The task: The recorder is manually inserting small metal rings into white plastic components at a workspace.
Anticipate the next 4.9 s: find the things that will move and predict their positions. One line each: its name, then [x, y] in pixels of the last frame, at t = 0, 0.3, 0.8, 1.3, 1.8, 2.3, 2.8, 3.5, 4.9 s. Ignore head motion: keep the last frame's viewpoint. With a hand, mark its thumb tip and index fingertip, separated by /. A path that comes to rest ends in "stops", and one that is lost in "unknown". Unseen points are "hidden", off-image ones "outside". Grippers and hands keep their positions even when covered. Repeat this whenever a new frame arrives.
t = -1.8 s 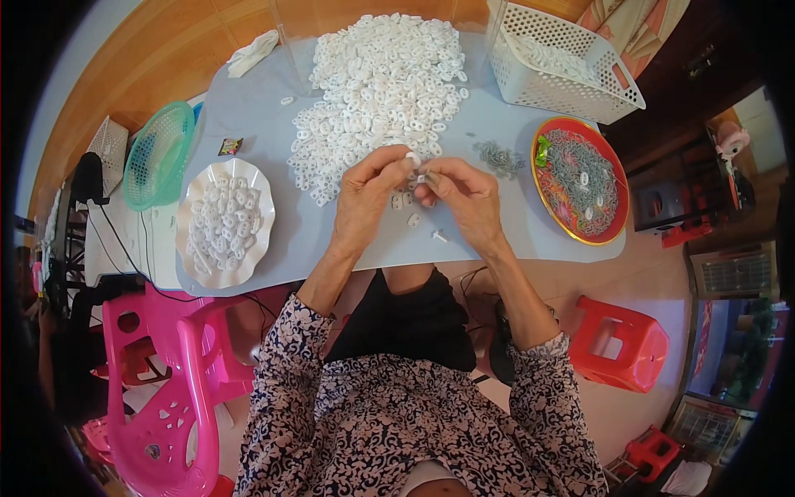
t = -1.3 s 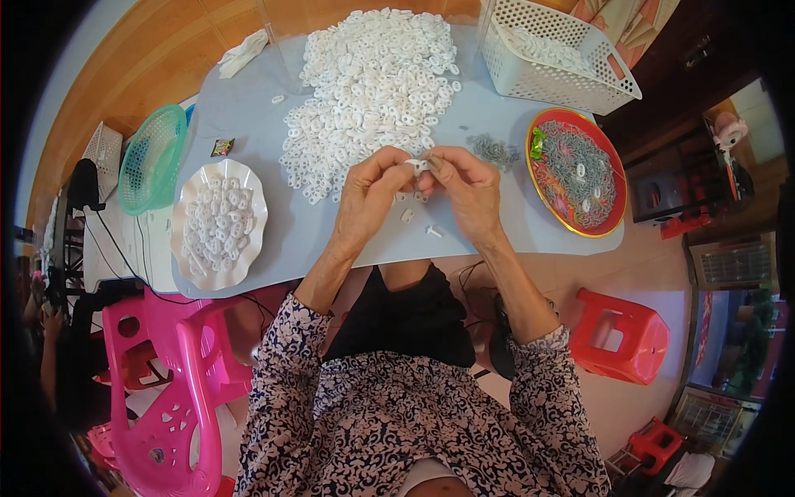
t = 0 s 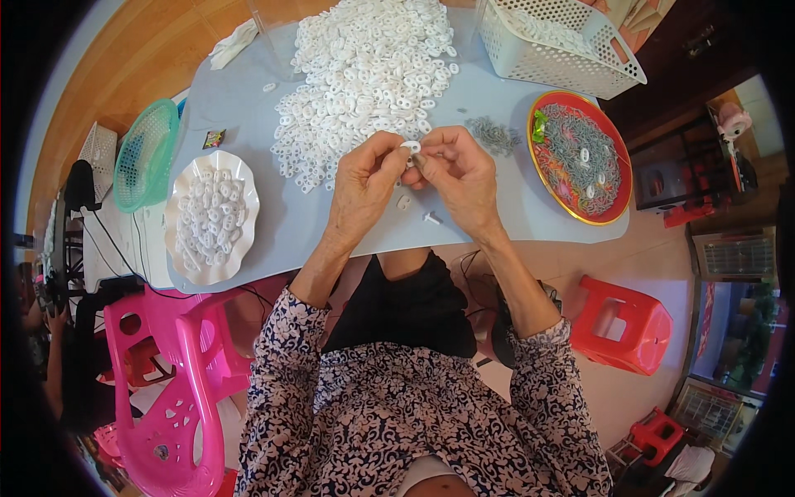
left hand: [404, 151]/[409, 156] [408, 151]/[416, 157] [403, 151]/[410, 164] [404, 153]/[413, 162] [405, 149]/[415, 159] [400, 149]/[409, 158] [401, 150]/[408, 161] [396, 156]/[401, 170] [399, 147]/[402, 153]
right hand: [420, 158]/[423, 143] [424, 158]/[425, 142] [422, 158]/[422, 143] [422, 160]/[421, 143] [423, 161]/[422, 143] [421, 159]/[422, 142] [419, 161]/[420, 142] [414, 175]/[407, 145] [418, 166]/[418, 138]

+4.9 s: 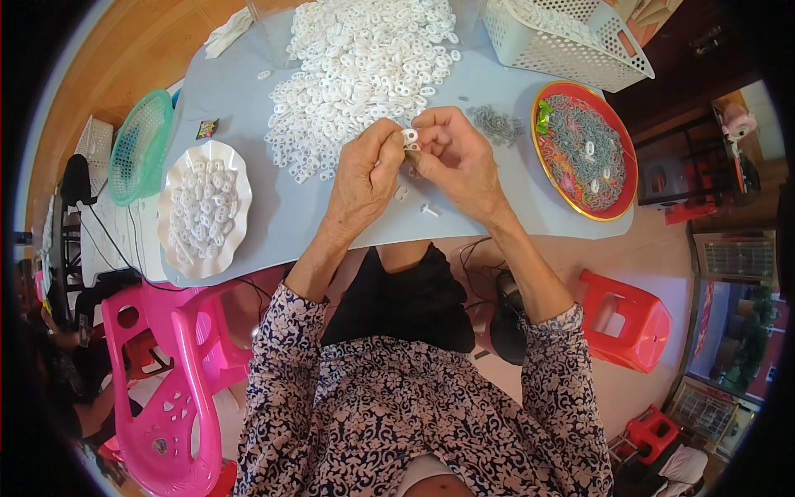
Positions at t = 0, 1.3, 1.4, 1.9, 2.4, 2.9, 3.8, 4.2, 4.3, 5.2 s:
left hand: [396, 136]/[400, 142] [397, 139]/[403, 150] [397, 139]/[403, 150] [400, 144]/[407, 158] [402, 141]/[407, 152] [369, 129]/[376, 135] [377, 131]/[386, 131] [396, 137]/[403, 138] [396, 137]/[405, 137] [396, 145]/[403, 145]
right hand: [416, 156]/[416, 127] [408, 160]/[409, 133] [408, 159]/[409, 134] [410, 158]/[413, 142] [422, 139]/[415, 138] [493, 43]/[490, 39] [435, 129]/[433, 120] [410, 125]/[415, 133] [410, 122]/[413, 131] [476, 97]/[475, 93]

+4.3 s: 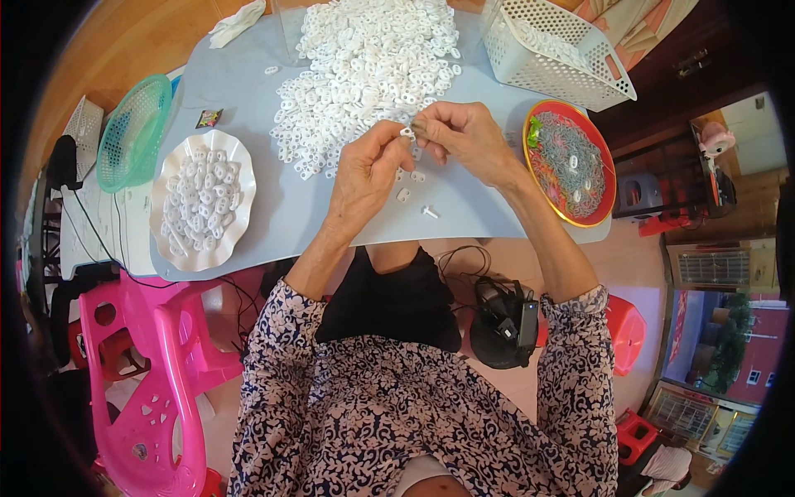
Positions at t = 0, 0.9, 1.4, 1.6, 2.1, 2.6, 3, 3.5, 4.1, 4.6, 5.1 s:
right hand: [415, 129]/[416, 137] [471, 110]/[469, 106] [473, 117]/[475, 115] [468, 122]/[468, 119] [475, 127]/[473, 124] [470, 117]/[467, 114] [467, 116]/[469, 115] [470, 136]/[467, 134] [473, 131]/[465, 128] [466, 123]/[462, 120] [473, 116]/[475, 112]

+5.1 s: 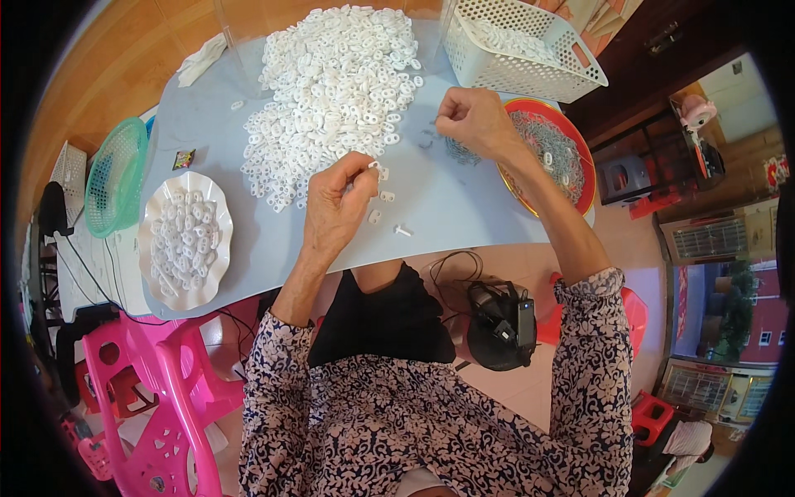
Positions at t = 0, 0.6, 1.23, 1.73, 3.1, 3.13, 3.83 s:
small metal ring: [436, 123] [380, 151] [376, 159] stops
right hand: [440, 126]/[442, 122] [385, 155]/[380, 145] [381, 158]/[376, 158] [381, 160]/[375, 163] [386, 153]/[384, 162] [386, 153]/[384, 162] [386, 146]/[382, 159]

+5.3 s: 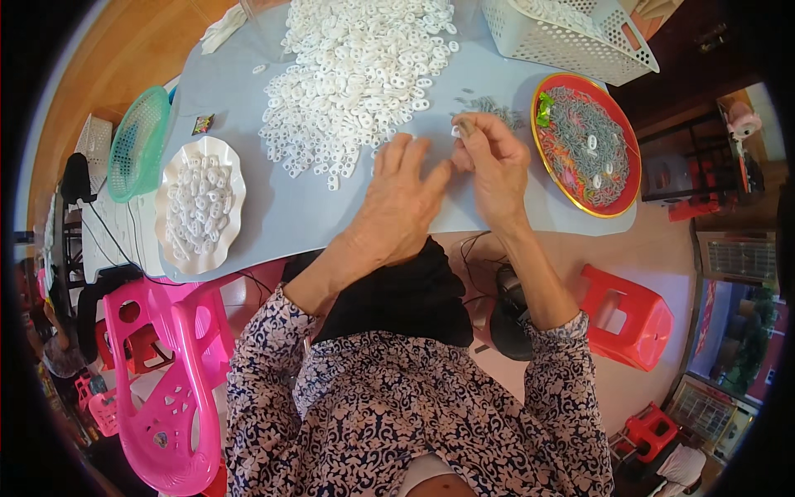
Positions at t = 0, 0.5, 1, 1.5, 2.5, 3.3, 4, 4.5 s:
small white plastic clip part: [457, 130] [455, 133] [442, 129] [433, 132] [416, 146] [415, 144] [412, 147] [417, 158]
white oval plastic piece: hidden hidden [423, 133] [416, 141] [407, 123] [415, 128] [413, 136] [418, 153]
left hand: [429, 196]/[446, 167] [416, 112]/[420, 98] [423, 144]/[418, 127] [409, 142]/[410, 129] [394, 122]/[409, 138] [401, 126]/[411, 136] [399, 128]/[403, 148] [402, 143]/[401, 163]
right hand: [463, 127]/[454, 125] [461, 128]/[454, 125] [452, 122]/[438, 120] [443, 127]/[431, 127] [425, 143]/[426, 131] [425, 144]/[427, 125] [409, 155]/[412, 126] [408, 165]/[416, 145]

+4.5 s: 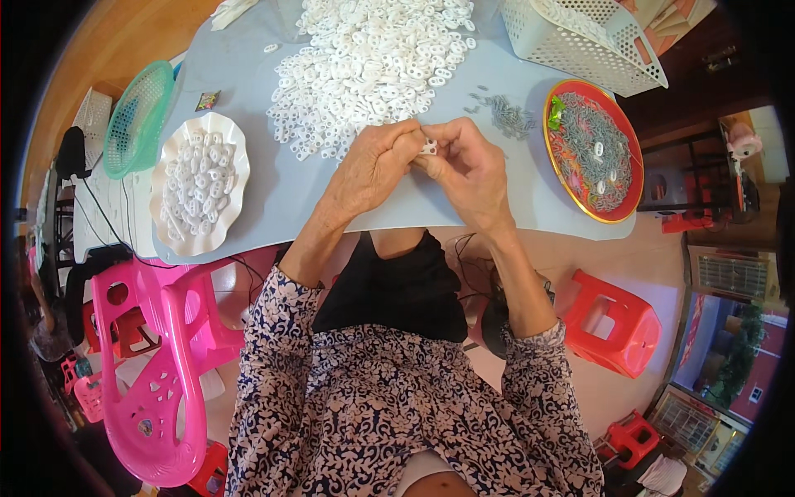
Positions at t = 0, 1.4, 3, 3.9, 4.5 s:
white oval plastic piece: [430, 145] [440, 138] [436, 129] stops
left hand: [415, 133]/[411, 153] [428, 132]/[422, 151] [426, 126]/[424, 139] stops
right hand: [419, 156]/[428, 137] [432, 155]/[437, 124] [437, 146]/[436, 133] [438, 142]/[430, 145] [443, 138]/[435, 148]

